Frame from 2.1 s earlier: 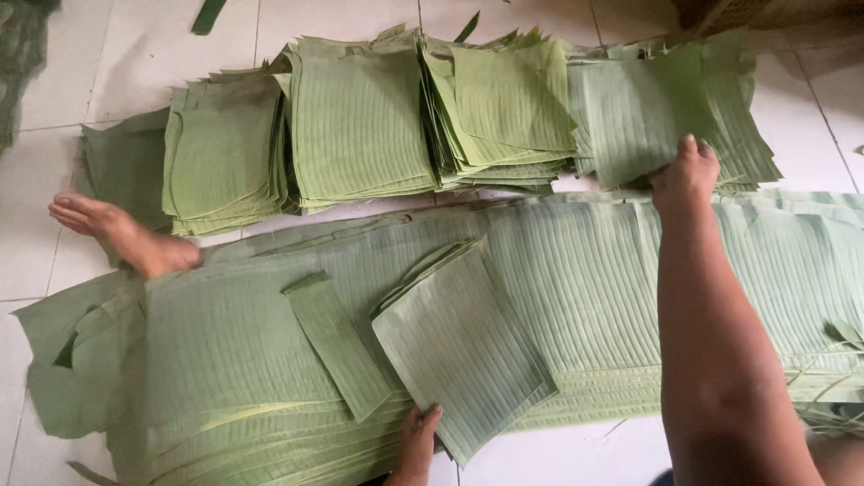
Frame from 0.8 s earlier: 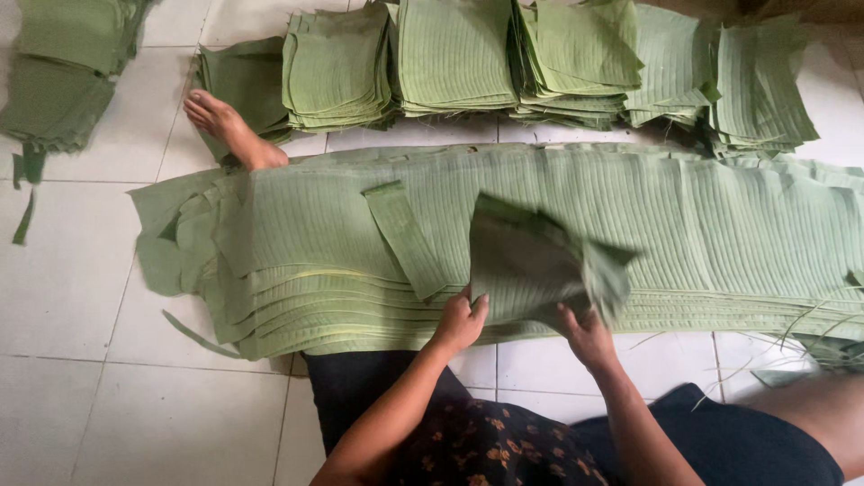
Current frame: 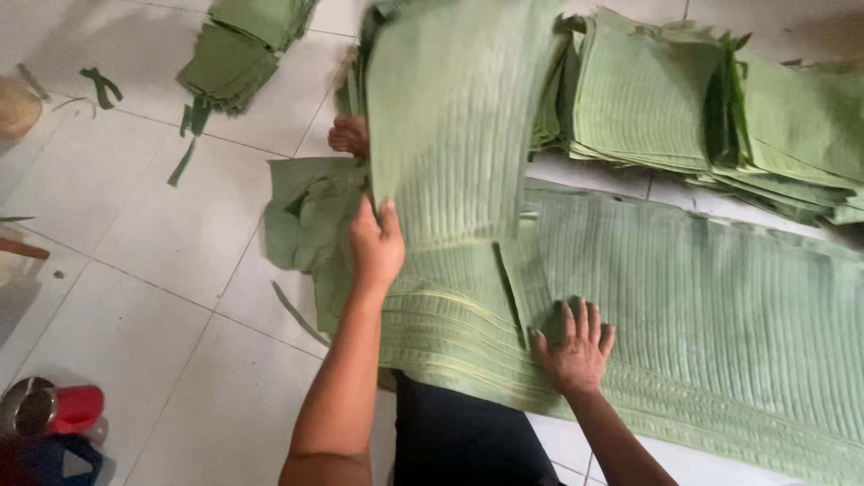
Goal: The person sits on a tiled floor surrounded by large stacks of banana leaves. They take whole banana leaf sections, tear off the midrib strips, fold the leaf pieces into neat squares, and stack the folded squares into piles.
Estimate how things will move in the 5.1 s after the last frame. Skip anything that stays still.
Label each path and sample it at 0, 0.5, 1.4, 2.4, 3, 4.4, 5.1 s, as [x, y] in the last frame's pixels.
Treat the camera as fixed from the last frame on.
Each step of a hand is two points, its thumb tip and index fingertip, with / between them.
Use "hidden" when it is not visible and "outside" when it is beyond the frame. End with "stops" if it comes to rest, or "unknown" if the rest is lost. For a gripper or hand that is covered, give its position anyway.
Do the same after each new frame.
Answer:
bundle of banana leaf squares: [452, 121] [389, 62] [413, 98] stops
narrow banana leaf piece: [527, 281] [527, 281] [636, 346] outside outside hidden hidden
long pale banana leaf section: [702, 304] [702, 304] [702, 304] [702, 304] [702, 304] [769, 368] [802, 405]
left hand: [389, 201]/[385, 186] [352, 78]/[326, 72] [602, 302]/[601, 272] [619, 385]/[627, 335] [630, 380]/[637, 323] [581, 313]/[590, 294] [581, 282]/[577, 254]
right hand: [536, 335]/[568, 304] [544, 347]/[572, 313] [682, 380]/[681, 382] outside [786, 395]/[773, 403] [697, 394]/[682, 390] [695, 441]/[677, 443]

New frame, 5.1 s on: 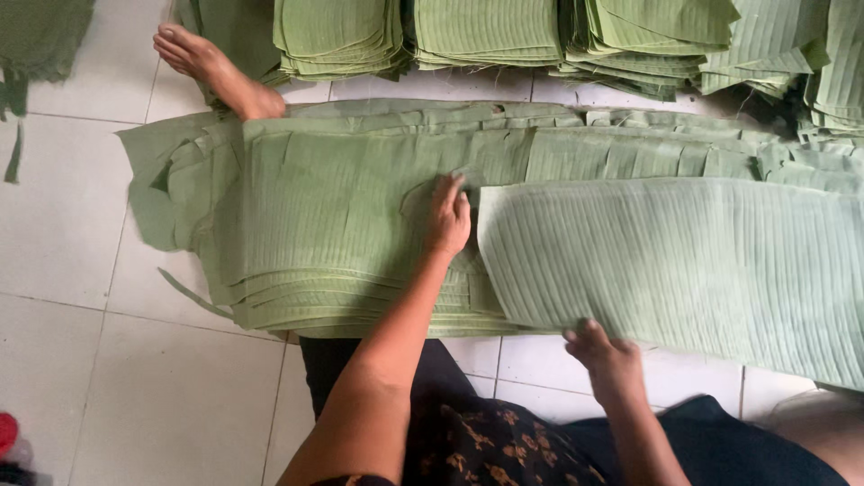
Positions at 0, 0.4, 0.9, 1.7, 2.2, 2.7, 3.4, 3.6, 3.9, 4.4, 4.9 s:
long pale banana leaf section: [689, 270] [677, 254] [740, 307] [665, 223] [695, 223] [777, 290] [673, 218] [683, 217] [726, 240] [730, 296] [629, 214]
thin leaf midrib strip: hidden hidden hidden hidden hidden [577, 410] [518, 380] [518, 380] [518, 380] [549, 439] [530, 384]
left hand: [477, 197]/[469, 168] [541, 259]/[561, 241] [545, 261]/[546, 226] [538, 249]/[547, 217] [538, 260]/[550, 234] [542, 265]/[544, 226] [541, 263]/[560, 241] [546, 262]/[564, 241] [550, 266]/[559, 233] [531, 232]/[538, 204] [549, 261]/[565, 241]
right hand: [594, 324]/[582, 328] [591, 308]/[579, 313] [648, 370]/[645, 357] [532, 302]/[527, 300] [633, 302]/[630, 295] [732, 433]/[724, 432] [575, 305]/[567, 308] [642, 294]/[637, 289] [639, 329]/[626, 330] [678, 410]/[667, 433] [527, 339]/[525, 326]

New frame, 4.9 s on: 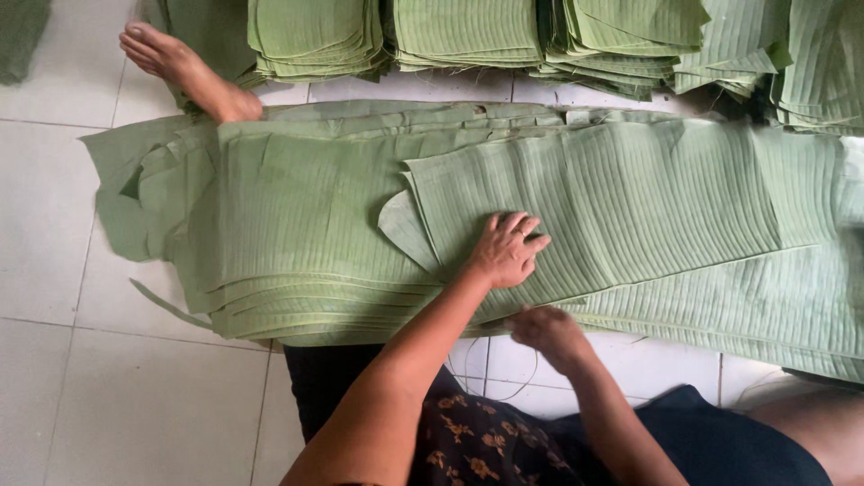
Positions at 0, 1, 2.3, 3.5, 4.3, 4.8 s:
long pale banana leaf section: [607, 209] [662, 278] [721, 338] [573, 228] [595, 291] [487, 241]
thin leaf midrib strip: [520, 381] [530, 419] [576, 383] [556, 388] [543, 391] [677, 423]
left hand: [532, 258]/[548, 237] [510, 209]/[511, 187] [538, 262]/[545, 229] [534, 266]/[546, 242] [575, 292]/[574, 283] [472, 246]/[474, 233]
right hand: [513, 335]/[510, 323] [613, 377]/[603, 396] [712, 416]/[703, 419] [585, 289]/[581, 285] [592, 383]/[589, 370] [839, 428]/[842, 400]

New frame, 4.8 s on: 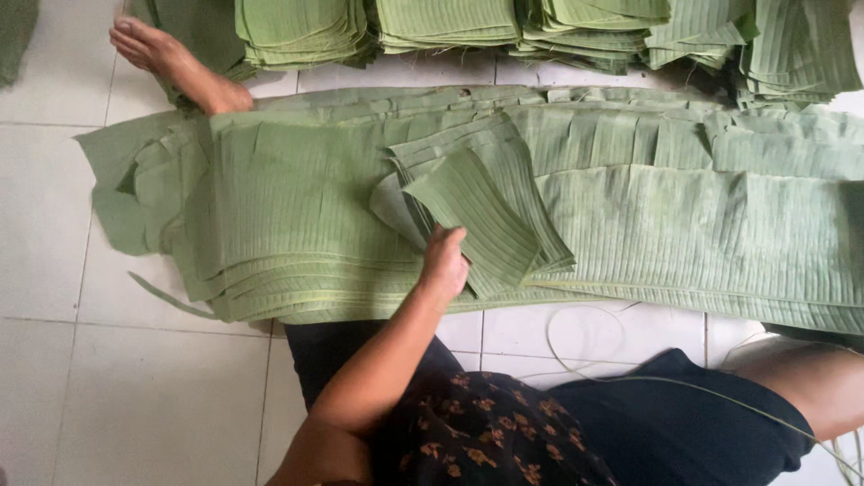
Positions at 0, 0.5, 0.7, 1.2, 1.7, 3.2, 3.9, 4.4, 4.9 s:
long pale banana leaf section: [475, 219] [576, 249] [658, 252] [831, 57] [797, 51] stops
bundle of banana leaf squares: [493, 175] [493, 175] [493, 175] [493, 175] [493, 175] [184, 18] [190, 1] stops
rounded banana leaf tip: [391, 205] [391, 205] [391, 205] [391, 205] [391, 205] [391, 205] [391, 205] [577, 237] [778, 9]
thin leaf midrib strip: [661, 379] [710, 400] stops
left hand: [462, 227]/[464, 214] [517, 231]/[510, 212] [512, 235]/[508, 203] [509, 248]/[504, 212] [511, 241]/[509, 209] [183, 118]/[173, 115] [252, 83]/[217, 61] [486, 215]/[477, 186] [482, 233]/[471, 201]
right hand: [809, 372]/[812, 347] [608, 312]/[598, 305] [671, 313]/[669, 300] [825, 116]/[826, 108] [568, 230]/[583, 211] [477, 239]/[490, 208] [488, 245]/[499, 216] [631, 272]/[632, 267] [759, 106]/[764, 96]

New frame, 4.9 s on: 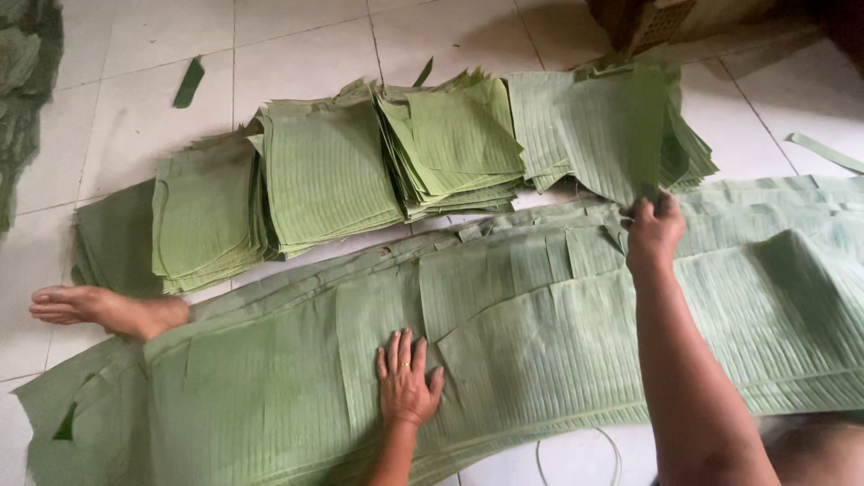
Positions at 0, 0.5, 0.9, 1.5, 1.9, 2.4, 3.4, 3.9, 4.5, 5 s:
rounded banana leaf tip: [610, 132] [562, 153] stops
long narrow banana leaf section: [621, 344] [621, 344] [621, 344] [616, 329] [622, 337] [562, 328] [589, 297] [672, 317] [590, 303] [596, 290]
thin leaf midrib strip: hidden hidden hidden hidden hidden hidden hidden hidden [440, 480] outside
left hand: [440, 369]/[421, 339] [440, 370]/[423, 345] [438, 354]/[425, 328] [482, 387]/[484, 343] [474, 397]/[480, 362] [360, 368]/[363, 365] [485, 381]/[496, 363] [489, 386]/[497, 363] [489, 371]/[493, 337] [492, 379]/[500, 349]
right hand: [643, 193]/[644, 183] [564, 297]/[558, 294] [541, 415]/[530, 415] [540, 373]/[533, 381] [581, 384]/[564, 387] [644, 367]/[642, 374] [512, 376]/[510, 383] [729, 456]/[715, 434] [449, 475]/outside [618, 473]/[620, 452]

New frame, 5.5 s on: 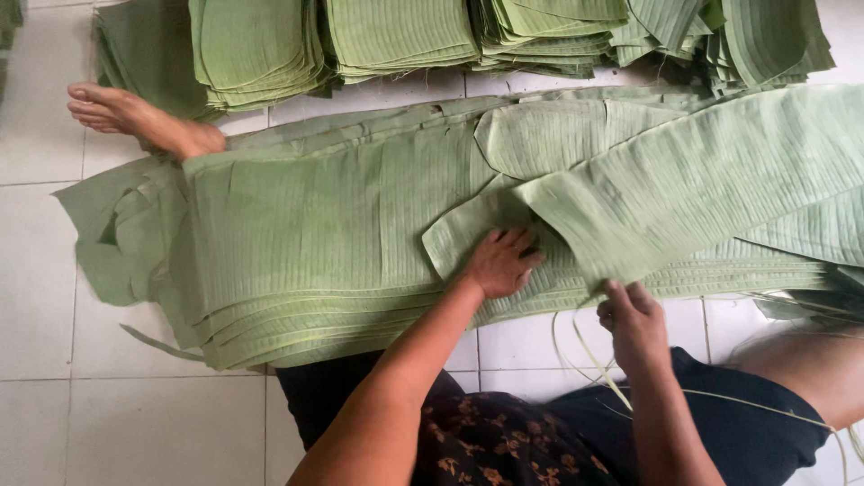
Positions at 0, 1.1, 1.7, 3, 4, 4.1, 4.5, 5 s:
long narrow banana leaf section: [689, 182] [645, 177] [679, 171] [581, 192] [535, 233] [517, 216] stops
thin leaf midrib strip: [607, 378] [618, 351] [575, 287] [583, 418] stops
left hand: [530, 274]/[545, 251] [505, 254]/[510, 220] [533, 275]/[544, 251] [510, 261]/[522, 233] [505, 206]/[501, 175] [508, 232]/[511, 199] [502, 245]/[508, 214] [514, 261]/[525, 244]
right hand: [609, 286]/[602, 288] [638, 373]/[636, 368] [584, 275]/[581, 279] [620, 341]/[624, 326] [507, 345]/[503, 343] [488, 340]/[487, 337] [620, 375]/[615, 372] [558, 241]/[558, 243]

